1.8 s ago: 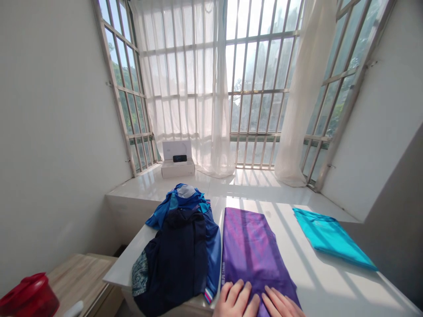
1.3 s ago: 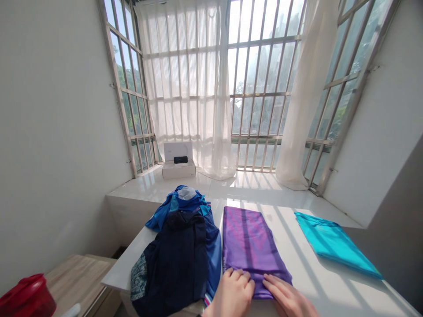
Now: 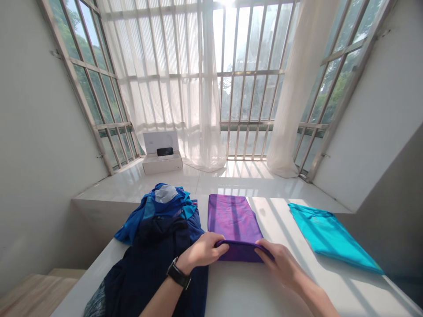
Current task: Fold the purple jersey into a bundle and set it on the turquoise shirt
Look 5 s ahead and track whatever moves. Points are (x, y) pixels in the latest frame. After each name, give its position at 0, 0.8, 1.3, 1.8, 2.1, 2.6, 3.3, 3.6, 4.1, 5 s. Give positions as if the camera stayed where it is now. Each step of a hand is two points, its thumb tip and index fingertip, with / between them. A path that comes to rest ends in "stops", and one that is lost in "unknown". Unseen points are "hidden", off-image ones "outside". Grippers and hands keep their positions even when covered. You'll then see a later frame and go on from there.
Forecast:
left hand: (227, 246)/(220, 255) (223, 237)/(222, 239) (220, 244)/(224, 237) (220, 244)/(222, 236) (220, 243)/(223, 243) (221, 240)/(222, 242) (220, 240)/(222, 241) (220, 239)/(222, 241) (220, 239)/(224, 238) (219, 238)/(221, 242)
right hand: (258, 248)/(255, 253) (253, 240)/(261, 250) stops

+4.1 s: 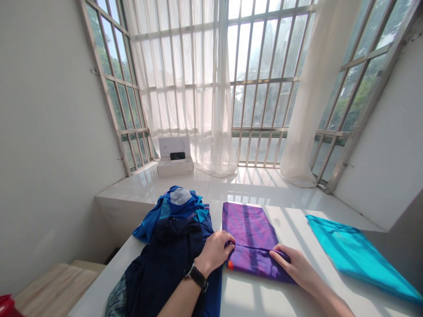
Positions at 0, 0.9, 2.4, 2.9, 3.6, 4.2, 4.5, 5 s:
left hand: (233, 245)/(237, 244) (232, 244)/(233, 249) (235, 244)/(233, 250) (235, 249)/(231, 249) (229, 239)/(229, 242) (230, 246)/(229, 239) (227, 244)/(228, 241) (230, 245)/(230, 236)
right hand: (270, 251)/(273, 259) (270, 250)/(273, 260) (275, 251)/(280, 258) (275, 260)/(283, 266) (278, 253)/(288, 263) (278, 254)/(288, 264) (278, 252)/(286, 262) (278, 252)/(290, 263)

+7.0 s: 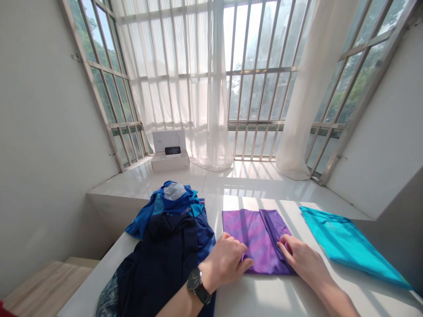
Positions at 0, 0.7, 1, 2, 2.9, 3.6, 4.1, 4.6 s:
purple jersey: (256, 240) (261, 251) (254, 242) (249, 231) (251, 234) stops
left hand: (252, 261)/(245, 261) (262, 307)/(266, 272) (263, 291)/(262, 256) (240, 252)/(241, 249) (231, 233)/(229, 237) (229, 233)/(225, 236) (229, 236)/(224, 239) (220, 234)/(218, 239)
right hand: (280, 241)/(281, 247) (274, 237)/(275, 242) (268, 239)/(266, 232) (275, 265)/(265, 262) unknown

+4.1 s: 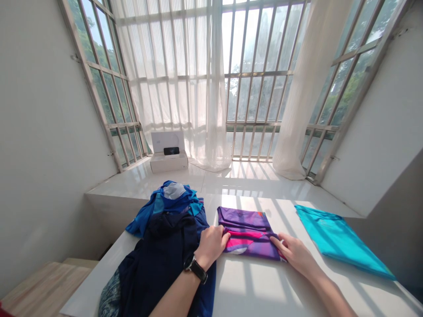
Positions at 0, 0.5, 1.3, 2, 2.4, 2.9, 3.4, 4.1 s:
purple jersey: (247, 233) (246, 232) (246, 233) (246, 234) (247, 233) (247, 234) (248, 240) (258, 248)
left hand: (227, 234)/(222, 237) (219, 231)/(217, 237) (229, 237)/(225, 235) (226, 234)/(221, 238) (226, 234)/(221, 234) (243, 258)/(245, 253) (244, 248)/(241, 239) (237, 245)/(233, 249)
right hand: (271, 237)/(282, 250) (273, 237)/(279, 246) (271, 238)/(281, 248) (273, 236)/(281, 246) (274, 236)/(280, 242) (269, 239)/(266, 240) (268, 266)/(260, 265) (259, 262)/(267, 277)

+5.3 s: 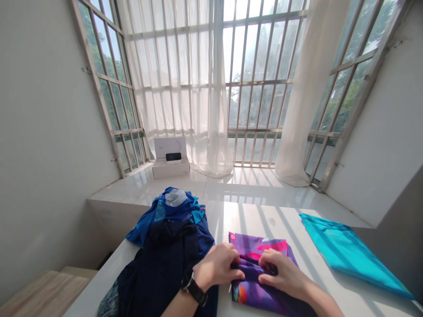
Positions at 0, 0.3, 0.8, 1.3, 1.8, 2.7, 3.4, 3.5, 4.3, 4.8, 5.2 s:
purple jersey: (263, 269) (264, 269) (264, 267) (262, 261) stops
left hand: (246, 279)/(239, 269) (240, 275)/(239, 269) (236, 266)/(237, 262) (230, 251)/(230, 254) (230, 247)/(228, 252) (238, 250)/(238, 251) (238, 245)/(237, 248) (237, 246)/(236, 249) (237, 247)/(240, 252) (239, 248)/(238, 252) (238, 248)/(234, 251)
right hand: (262, 277)/(265, 273) (267, 276)/(270, 272) (267, 268)/(275, 271) (267, 257)/(275, 264) (271, 257)/(278, 264) (265, 261)/(264, 261) (264, 255)/(270, 262) (264, 254)/(269, 261) (265, 251)/(273, 265) (265, 251)/(274, 265) (269, 254)/(278, 264)

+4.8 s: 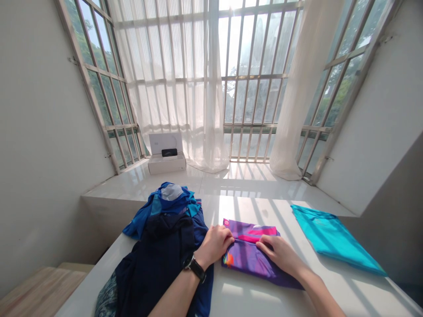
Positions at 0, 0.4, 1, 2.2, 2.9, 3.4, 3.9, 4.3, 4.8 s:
left hand: (233, 238)/(232, 242) (232, 238)/(228, 240) (249, 252)/(248, 235) (233, 241)/(234, 239) (229, 236)/(230, 231) (229, 238)/(232, 232) (229, 240)/(229, 236) (229, 239)/(228, 240) (248, 255)/(247, 235)
right hand: (257, 240)/(265, 252) (260, 242)/(269, 250) (261, 243)/(269, 248) (253, 241)/(249, 243) (254, 241)/(253, 247) stops

